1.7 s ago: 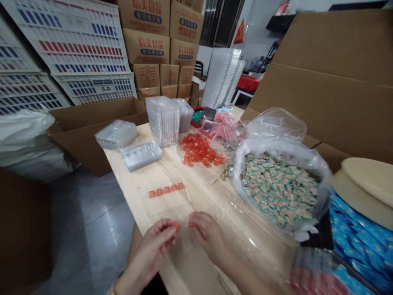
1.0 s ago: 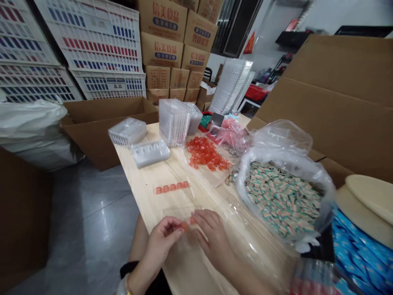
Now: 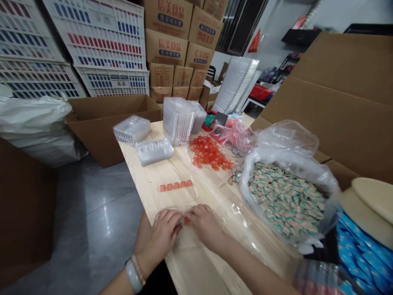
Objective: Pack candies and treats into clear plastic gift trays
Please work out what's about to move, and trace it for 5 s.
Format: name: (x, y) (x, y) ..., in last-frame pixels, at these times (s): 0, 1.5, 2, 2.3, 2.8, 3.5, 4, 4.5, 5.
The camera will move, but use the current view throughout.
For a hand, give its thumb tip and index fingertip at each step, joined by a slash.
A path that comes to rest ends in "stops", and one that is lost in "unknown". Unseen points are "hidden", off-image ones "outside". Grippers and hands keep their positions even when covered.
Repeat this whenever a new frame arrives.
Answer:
orange square candy: (187, 220) (196, 219) (201, 221) stops
orange square candy: hidden hidden (196, 238) (190, 221) (198, 220) (193, 222) stops
orange square candy: hidden hidden hidden hidden hidden hidden (209, 167) (214, 175) (192, 219)
orange square candy: hidden hidden hidden hidden hidden hidden (196, 166) (205, 169) (174, 226)
left hand: (178, 225)/(185, 219) (194, 217)/(198, 209) (195, 237)/(197, 242) (179, 225)/(187, 220) (194, 222)/(198, 225) (196, 177)/(199, 173) (195, 164)/(198, 166) (206, 168)/(207, 171) (176, 221)/(179, 225)
right hand: (191, 219)/(186, 218) (203, 221)/(199, 227) (199, 238)/(197, 236) (190, 220)/(191, 220) (207, 222)/(203, 219) (205, 196)/(201, 192) (206, 168)/(205, 165) (215, 170)/(215, 173) (197, 218)/(194, 217)

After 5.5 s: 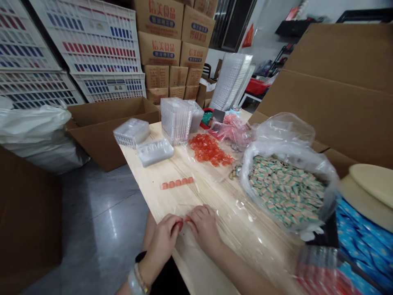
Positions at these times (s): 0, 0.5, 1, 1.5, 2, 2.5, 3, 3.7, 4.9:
orange square candy: hidden hidden hidden hidden (229, 182) (252, 206) (248, 200) hidden hidden
orange square candy: hidden hidden hidden hidden (216, 178) (225, 200) (239, 205) (245, 202) hidden
left hand: (179, 224)/(184, 226) (177, 222)/(178, 219) (172, 226)/(176, 209) (197, 154)/(200, 154) (219, 179)/(221, 177) (230, 204)/(234, 202) (241, 207)/(246, 207) (247, 203)/(253, 207) (199, 154)/(202, 154)
right hand: (190, 222)/(187, 221) (185, 219)/(184, 217) (180, 225)/(180, 217) (201, 160)/(197, 158) (234, 182)/(232, 180) (254, 203)/(251, 200) (252, 201)/(245, 198) (258, 202)/(251, 194) (213, 164)/(210, 163)

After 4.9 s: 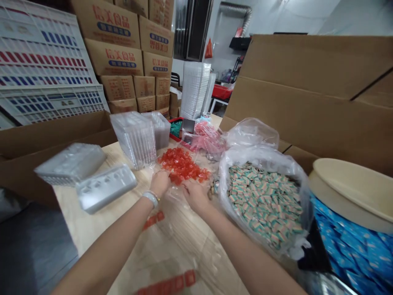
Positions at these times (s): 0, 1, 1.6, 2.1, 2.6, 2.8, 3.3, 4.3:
orange square candy: hidden (224, 253) (218, 246) (224, 256) (216, 249) stops
orange square candy: hidden hidden hidden hidden hidden hidden (214, 191) (223, 289)
left hand: (169, 177)/(173, 176) (230, 257)/(229, 251) (214, 259)/(216, 263) (216, 263)/(222, 261) (203, 211)/(206, 208) (208, 182)/(208, 178) (192, 190)/(193, 190) (196, 192)/(195, 190)
right hand: (185, 190)/(181, 188) (233, 262)/(225, 249) (228, 258)/(223, 242) (229, 271)/(219, 264) (224, 250)/(218, 237) (215, 183)/(210, 182) (215, 197)/(213, 198) (226, 294)/outside

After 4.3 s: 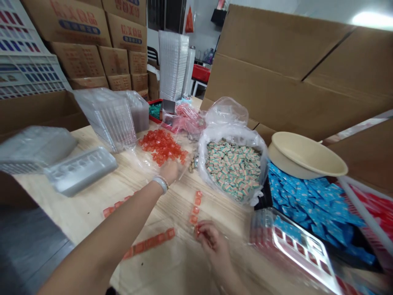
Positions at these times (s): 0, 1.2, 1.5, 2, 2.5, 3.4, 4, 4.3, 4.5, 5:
orange square candy: hidden hidden hidden hidden hidden (239, 209) (226, 240) (226, 244) (232, 250) (232, 250)
orange square candy: hidden hidden hidden hidden hidden hidden (215, 238) (220, 253) (224, 262) (239, 262)
left hand: (177, 167)/(176, 166) (202, 222)/(208, 226) (196, 224)/(202, 225) (188, 229)/(194, 227) (168, 184)/(171, 180) (181, 164)/(180, 165) (217, 239)/(220, 238) (220, 255)/(220, 249) (229, 266)/(228, 262) (238, 267)/(236, 263)
right hand: (200, 233)/(199, 234) (209, 221)/(205, 224) (206, 226)/(204, 224) (196, 233)/(188, 229) (196, 203)/(193, 198) (237, 208)/(235, 202) (230, 241)/(223, 243) (233, 250)/(226, 245) (248, 262)/(238, 252) (249, 273)/(238, 264)

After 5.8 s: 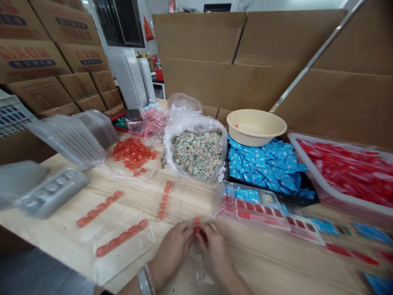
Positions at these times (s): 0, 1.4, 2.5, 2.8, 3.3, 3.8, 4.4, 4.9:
orange square candy: hidden (168, 186) (200, 243) stops
orange square candy: hidden (161, 191) (185, 254) (186, 254) (194, 258) (196, 263) (206, 256) (200, 257)
left hand: (193, 238)/(200, 236) (155, 187)/(160, 185) (186, 261)/(189, 250) (187, 257)/(188, 247) (194, 266)/(201, 257) (196, 259)/(198, 269) (189, 263)/(196, 258) (189, 274)/(200, 258)
right hand: (201, 232)/(194, 230) (160, 187)/(158, 186) (205, 249)/(199, 247) (205, 251)/(196, 246) (198, 265)/(192, 276) (199, 262)/(196, 267) (208, 263)/(203, 261) (207, 267)/(194, 262)

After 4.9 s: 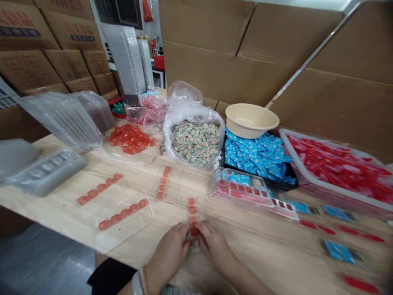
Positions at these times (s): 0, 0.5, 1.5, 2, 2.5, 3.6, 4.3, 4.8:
clear plastic gift tray: (194, 226) (194, 226) (194, 226) (194, 226) (194, 226) (194, 226) (198, 233) (278, 270)
orange square candy: (192, 202) (192, 202) (192, 202) (192, 202) (192, 202) (192, 202) (198, 211) hidden
orange square candy: (192, 211) (192, 211) (192, 211) (192, 211) (192, 211) (192, 211) (196, 217) hidden
orange square candy: (193, 220) (193, 220) (193, 220) (193, 220) (193, 220) (193, 220) (198, 227) hidden
orange square candy: hidden hidden hidden hidden hidden (192, 243) (206, 253) hidden
left hand: (186, 242)/(195, 230) (195, 232)/(200, 235) (193, 233)/(199, 230) (165, 198)/(169, 193) unknown
right hand: (202, 237)/(191, 233) (210, 241)/(201, 237) (212, 243)/(203, 242) (190, 212)/(190, 218) (137, 166)/(134, 162) (197, 246)/(188, 241) (208, 256)/(205, 242) outside/(329, 274)

